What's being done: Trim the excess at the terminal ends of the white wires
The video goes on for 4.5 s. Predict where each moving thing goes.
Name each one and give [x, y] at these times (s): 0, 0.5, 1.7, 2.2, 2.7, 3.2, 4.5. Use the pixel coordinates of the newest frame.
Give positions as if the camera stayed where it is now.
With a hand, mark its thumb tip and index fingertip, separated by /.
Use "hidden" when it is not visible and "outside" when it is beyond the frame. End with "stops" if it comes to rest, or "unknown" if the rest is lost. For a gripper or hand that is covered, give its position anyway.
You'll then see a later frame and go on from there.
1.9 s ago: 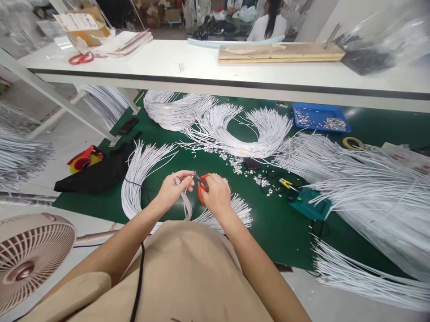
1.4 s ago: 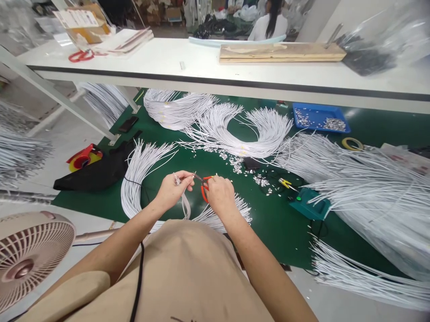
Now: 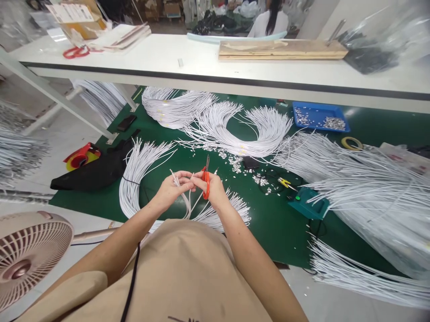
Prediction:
red-handled scissors: [206, 178] [200, 186] [210, 180] [206, 179] [201, 185] [203, 186] [193, 178]
right hand: [194, 176]/[192, 178] [199, 185]/[203, 190] [196, 178]/[195, 177] [198, 175]/[197, 180] [203, 185]/[204, 184] [203, 184]/[206, 187] [186, 176]/[185, 177]

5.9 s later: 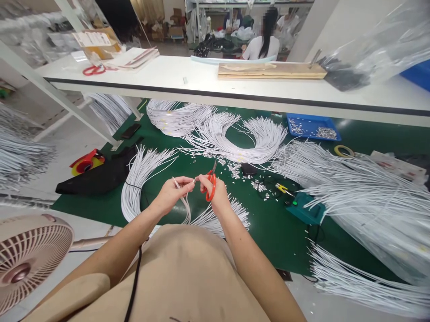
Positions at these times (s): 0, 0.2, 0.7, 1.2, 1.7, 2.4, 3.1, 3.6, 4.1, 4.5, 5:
red-handled scissors: [212, 182] [202, 189] [199, 190] [201, 191] [211, 183] [211, 182] [215, 180] [196, 182] [198, 185] [207, 184] [208, 183]
left hand: [194, 185]/[196, 183] [193, 185]/[192, 181] [194, 184]/[191, 182] [194, 183]/[193, 182] [198, 184]/[194, 182] [197, 182]/[197, 179] [196, 184]/[195, 175] [196, 187]/[195, 175] [197, 194]/[199, 178] [194, 186]/[193, 181] [196, 186]/[195, 178]
right hand: [200, 176]/[197, 182] [198, 188]/[200, 188] [202, 190]/[204, 194] [199, 190]/[203, 195] [198, 178]/[197, 179] [200, 178]/[199, 179] [209, 172]/[207, 167] [191, 181]/[190, 184] [190, 189]/[187, 188] [194, 182]/[193, 183] [198, 180]/[196, 181]

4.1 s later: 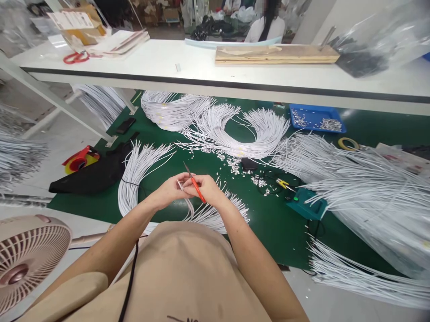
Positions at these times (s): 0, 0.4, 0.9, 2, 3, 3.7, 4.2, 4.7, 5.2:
red-handled scissors: [195, 184] [205, 183] [206, 182] [200, 190] [208, 182] [209, 182] [205, 179] [209, 179] [203, 178]
left hand: [194, 194]/[196, 177] [190, 186]/[190, 180] [193, 186]/[192, 176] [191, 183]/[191, 183] [192, 185]/[194, 183] [193, 184]/[193, 183] [192, 184]/[192, 179] [193, 186]/[192, 172] [190, 185]/[193, 178]
right hand: [186, 189]/[184, 188] [191, 182]/[190, 182] [194, 179]/[193, 181] [198, 190]/[202, 193] [195, 179]/[193, 178] [197, 179]/[195, 178] [194, 178]/[192, 177] [202, 171]/[199, 172] [194, 174]/[192, 175]

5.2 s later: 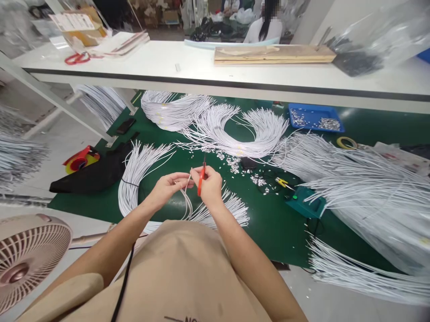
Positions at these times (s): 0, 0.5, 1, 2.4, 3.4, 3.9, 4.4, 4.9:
red-handled scissors: [202, 176] [209, 177] [200, 183] [206, 187] [213, 177] [209, 178] [195, 190] [197, 189]
left hand: [189, 182]/[192, 176] [193, 179]/[196, 171] [192, 177]/[193, 175] [193, 179]/[192, 178] [193, 176]/[193, 168] [184, 166]/[188, 166] [190, 182]/[190, 177] [189, 176]/[190, 176]
right hand: [194, 171]/[192, 173] [194, 175]/[193, 172] [195, 183]/[201, 187] [197, 182]/[199, 187] [204, 169]/[201, 170] [204, 171]/[202, 169] [188, 188]/[189, 192] [190, 184]/[190, 186]

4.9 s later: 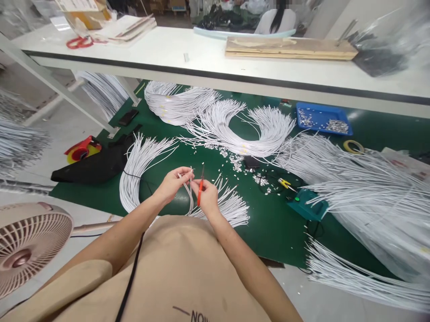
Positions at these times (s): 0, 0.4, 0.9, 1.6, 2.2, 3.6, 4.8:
red-handled scissors: [201, 186] [209, 176] [203, 184] [203, 186] [213, 177] [206, 178] [202, 188]
left hand: [193, 173]/[194, 173] [196, 178]/[195, 173] [196, 177]/[195, 170] [196, 176]/[196, 177] [198, 181]/[197, 178] [195, 182]/[194, 174] [195, 178]/[194, 178]
right hand: [194, 181]/[193, 183] [196, 174]/[194, 176] [200, 185]/[202, 187] [203, 187]/[205, 190] [200, 174]/[200, 174] [197, 175]/[196, 177] [199, 187]/[203, 192]

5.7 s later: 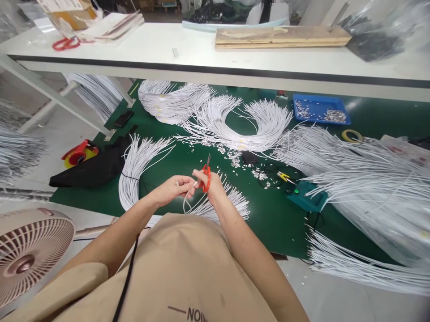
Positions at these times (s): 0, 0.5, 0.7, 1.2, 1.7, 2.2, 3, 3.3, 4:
red-handled scissors: [206, 175] [186, 177] [199, 174] [200, 179] [200, 181] [205, 173] [234, 179] [234, 197] [236, 232]
small bunch of white wires: [186, 198] [188, 197] [187, 194] [184, 196] [180, 196] [180, 196] [209, 192] [209, 192] [202, 188]
left hand: [195, 184]/[197, 188] [195, 186]/[194, 181] [190, 180]/[188, 175] [192, 179]/[190, 176] [189, 177]/[189, 175] [191, 178]/[190, 176] [191, 179]/[191, 172] [199, 205]/[197, 200] [200, 198]/[198, 196]
right hand: [196, 171]/[194, 174] [182, 178]/[184, 181] [188, 172]/[188, 174] [195, 179]/[197, 180] [201, 181]/[203, 184] [195, 170]/[193, 171] [224, 168]/[223, 171] unknown

